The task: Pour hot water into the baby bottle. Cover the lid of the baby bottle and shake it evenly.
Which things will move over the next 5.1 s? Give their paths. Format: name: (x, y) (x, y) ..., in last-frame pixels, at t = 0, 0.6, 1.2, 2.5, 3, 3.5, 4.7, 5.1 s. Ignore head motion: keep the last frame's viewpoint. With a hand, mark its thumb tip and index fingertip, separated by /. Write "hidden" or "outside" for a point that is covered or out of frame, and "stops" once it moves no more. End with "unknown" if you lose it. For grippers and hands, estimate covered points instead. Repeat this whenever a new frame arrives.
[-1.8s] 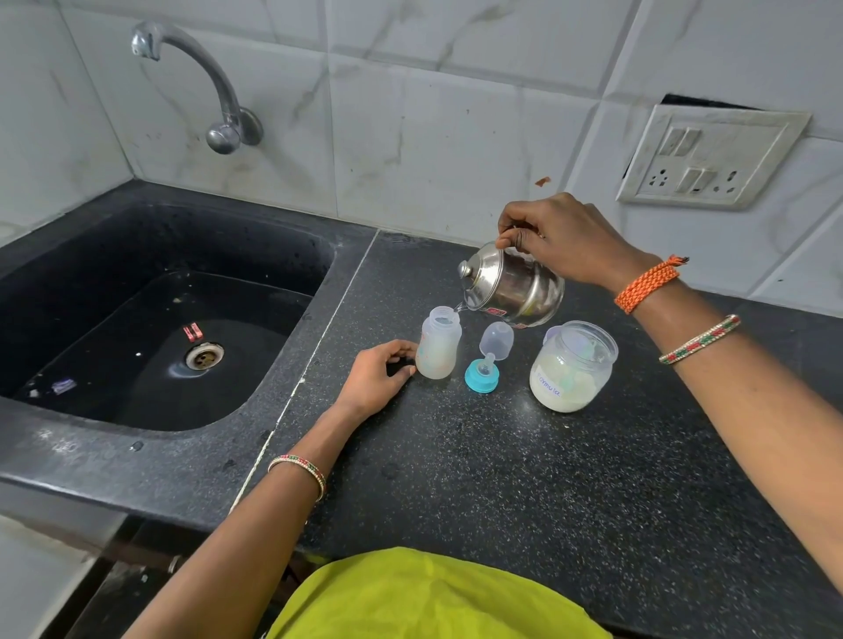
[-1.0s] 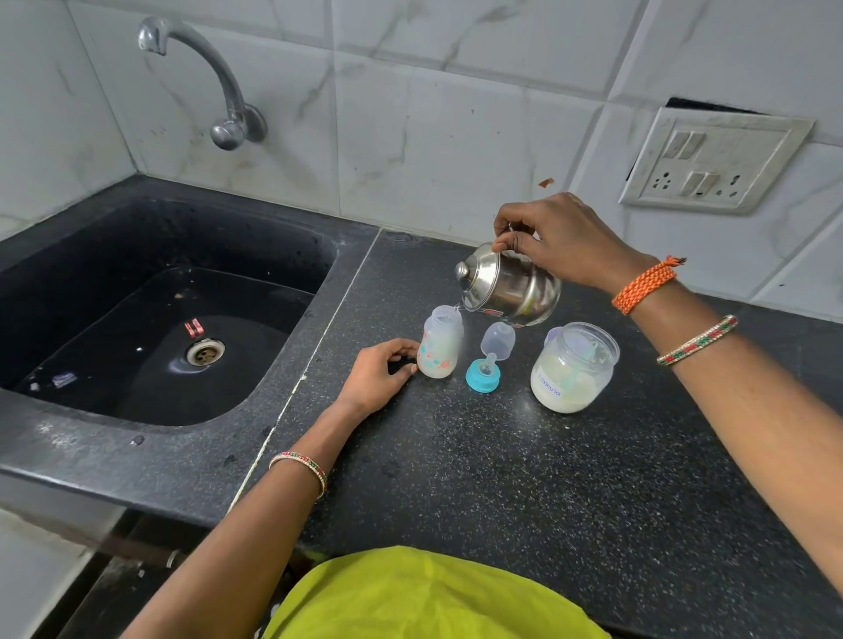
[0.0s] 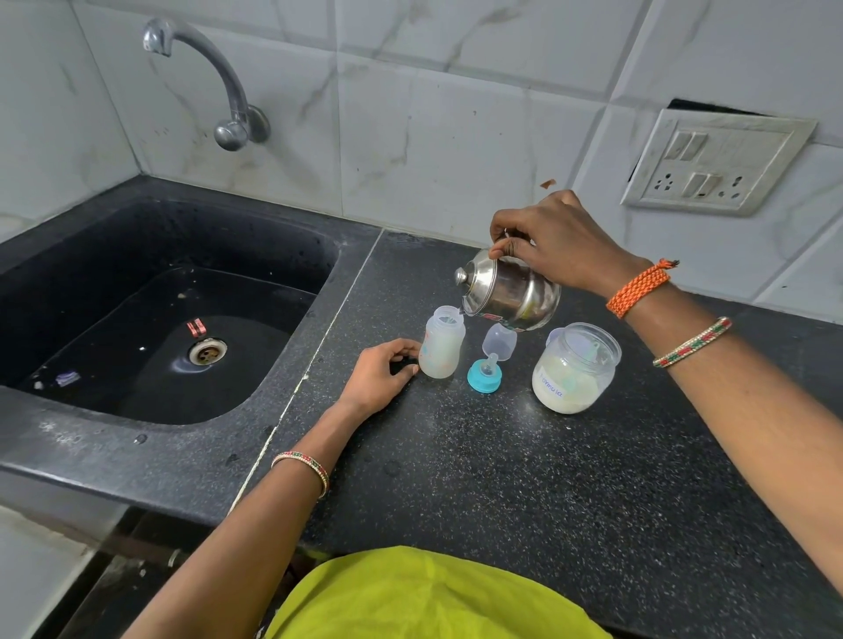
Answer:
small steel kettle: (508, 291) (510, 291) (511, 287) (497, 227) (490, 240) (498, 231) stops
teal nipple ring: (485, 374) (485, 374) (485, 374) (485, 374) (485, 374) (479, 374) (443, 315) (444, 319)
left hand: (413, 369)/(422, 347) (413, 369)/(422, 347) (414, 368)/(422, 346) (481, 238)/(479, 219) (473, 252)/(467, 236) (425, 304)/(418, 287) (452, 370)/(445, 342) (454, 367)/(447, 342)
right hand: (489, 238)/(497, 237) (489, 233)/(497, 236) (489, 226)/(497, 227) (529, 225)/(528, 226) (516, 235)/(518, 238) (483, 349)/(495, 329) (415, 322)/(459, 318) (447, 333)/(442, 276)

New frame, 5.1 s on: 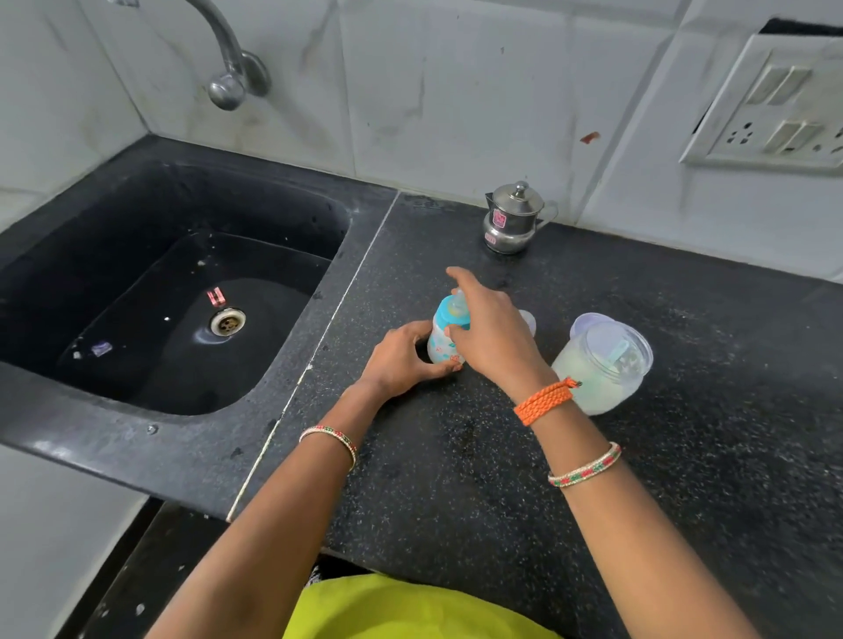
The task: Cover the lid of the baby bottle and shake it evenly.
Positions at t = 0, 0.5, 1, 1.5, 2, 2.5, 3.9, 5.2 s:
baby bottle: (444, 341) (447, 341) (512, 281) (450, 251) (451, 271) (448, 319) (440, 333) (497, 235)
teal nipple ring: (453, 310) (459, 302) (538, 195) (462, 201) (454, 199) (467, 284) (442, 307) (554, 189)
clear bottle cap: (526, 323) (526, 323) (526, 323) (526, 323) (526, 323) (526, 323) (448, 290) (589, 165)
left hand: (462, 364)/(456, 336) (458, 363)/(452, 340) (505, 298)/(541, 276) (485, 269)/(460, 258) (477, 297)/(486, 273) (473, 332)/(452, 316) (450, 333)/(438, 308) (440, 252)/(455, 247)
right hand: (454, 331)/(450, 266) (432, 300)/(473, 299) (503, 211)/(449, 208) (414, 209)/(437, 222) (416, 237)/(410, 231) (457, 298)/(491, 262) (423, 305)/(447, 264) (519, 193)/(640, 118)

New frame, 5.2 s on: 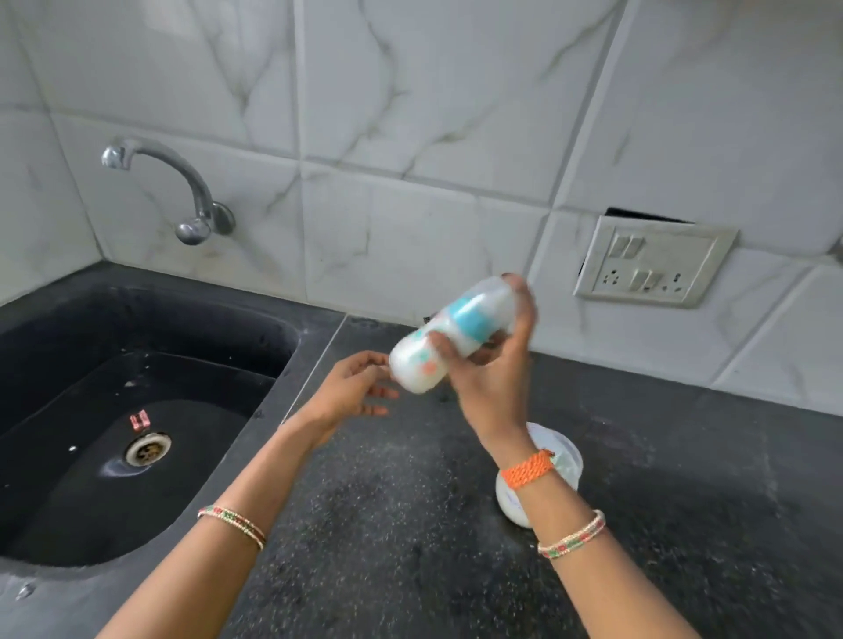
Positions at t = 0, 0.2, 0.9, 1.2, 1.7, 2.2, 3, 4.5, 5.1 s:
baby bottle: (428, 354) (463, 317) (422, 367) (490, 331) (460, 291) (481, 297) (494, 343) (433, 384) (495, 336)
teal nipple ring: (472, 318) (513, 296) (442, 319) (467, 306) (522, 277) (533, 316) (545, 364) (483, 353) (492, 380)
clear bottle cap: (494, 302) (538, 294) (449, 302) hidden hidden hidden (552, 373) (501, 340) (555, 325)
left hand: (382, 369)/(395, 364) (367, 358)/(381, 355) (405, 360)/(412, 355) (367, 352)/(379, 344) (351, 426)/(359, 427) (348, 435)/(342, 431) (376, 462)/(372, 425) (372, 461)/(366, 471) (365, 461)/(359, 475)
right hand: (443, 321)/(524, 271) (486, 294)/(557, 279) (408, 344)/(468, 282) (515, 322)/(492, 325) (486, 266)/(487, 266) (497, 292)/(469, 291) (509, 327)/(491, 334) (445, 360)/(456, 352) (508, 331)/(484, 327)

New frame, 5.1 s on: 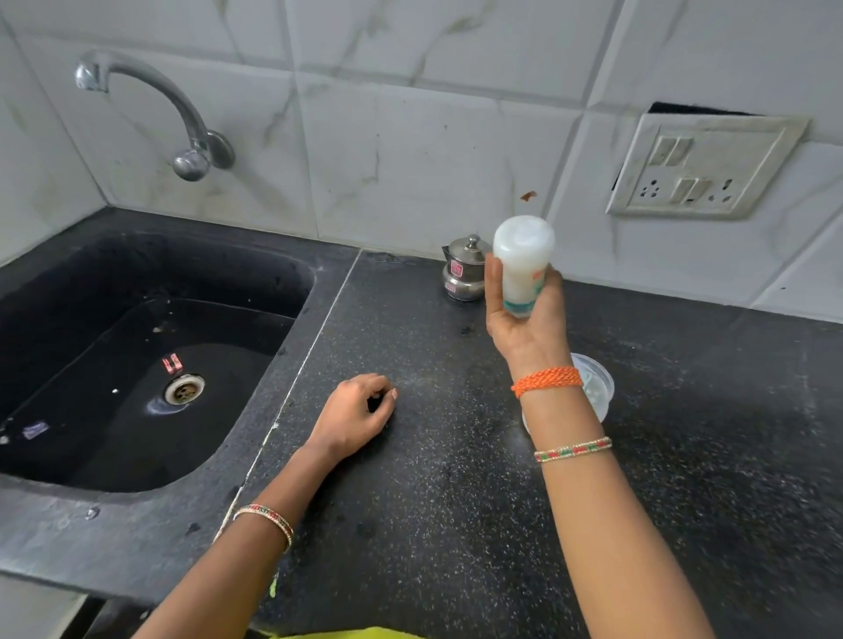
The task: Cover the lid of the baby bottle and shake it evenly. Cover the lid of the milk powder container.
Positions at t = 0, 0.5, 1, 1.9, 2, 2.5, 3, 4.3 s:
baby bottle: (523, 257) (547, 204) (468, 308) (426, 367) (430, 374) (439, 376) stops
teal nipple ring: (520, 304) (630, 210) (533, 267) (429, 332) (432, 341) (441, 348) stops
clear bottle cap: (596, 236) (662, 213) (558, 255) (430, 315) (430, 325) (443, 330) stops
clear milk powder jar: (580, 397) (580, 397) (580, 397) (580, 397) (580, 397) (580, 397) (644, 416) (587, 419)
lavender jar lid: hidden (548, 366) (548, 366) (548, 366) (548, 366) (581, 371) (598, 340) (583, 386)
left hand: (392, 391)/(387, 404) (391, 392)/(385, 404) (390, 396)/(385, 406) (385, 393)/(383, 404) (383, 392)/(381, 405) (464, 432)/(474, 398) (571, 439)/(524, 370) (571, 432)/(537, 368)
right hand: (539, 248)/(512, 246) (575, 193)/(639, 190) (498, 272)/(545, 241) (412, 349)/(423, 298) (415, 359)/(425, 309) (582, 361)/(589, 375) (606, 334)/(611, 325) (531, 377)/(593, 361)

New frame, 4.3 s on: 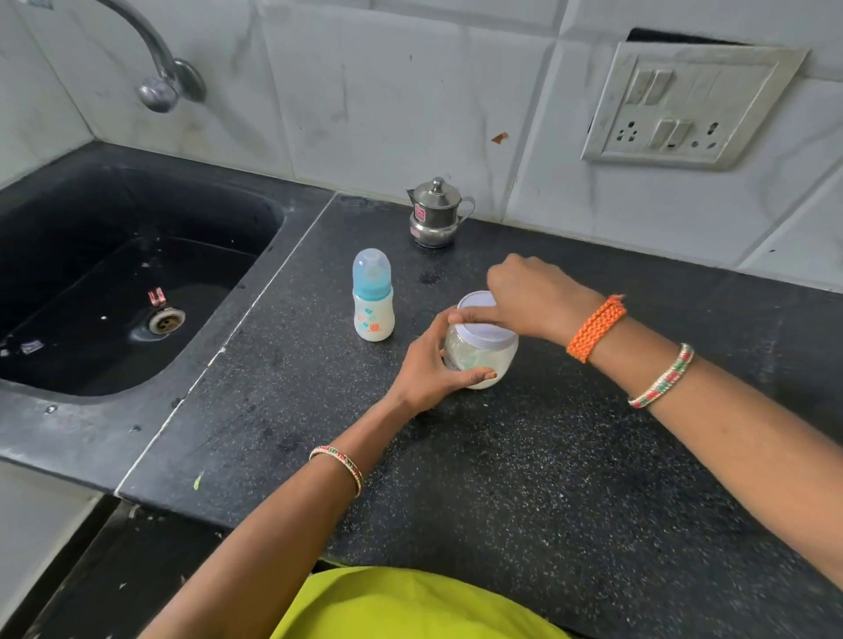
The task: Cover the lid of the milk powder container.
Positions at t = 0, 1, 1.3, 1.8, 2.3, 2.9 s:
clear milk powder jar: (479, 350) (478, 352) (476, 353) (516, 255) (515, 234) (519, 231)
lavender jar lid: (485, 320) (485, 323) (478, 319) (533, 214) (521, 204) (530, 205)
left hand: (493, 372)/(470, 310) (495, 375)/(473, 304) (503, 369)/(469, 306) (455, 298)/(454, 259) (471, 267)/(478, 235) (374, 318)/(386, 321)
right hand: (447, 313)/(513, 302) (471, 353)/(461, 294) (453, 341)/(470, 292) (511, 236)/(522, 198) (519, 231)/(502, 199) (426, 301)/(432, 253)

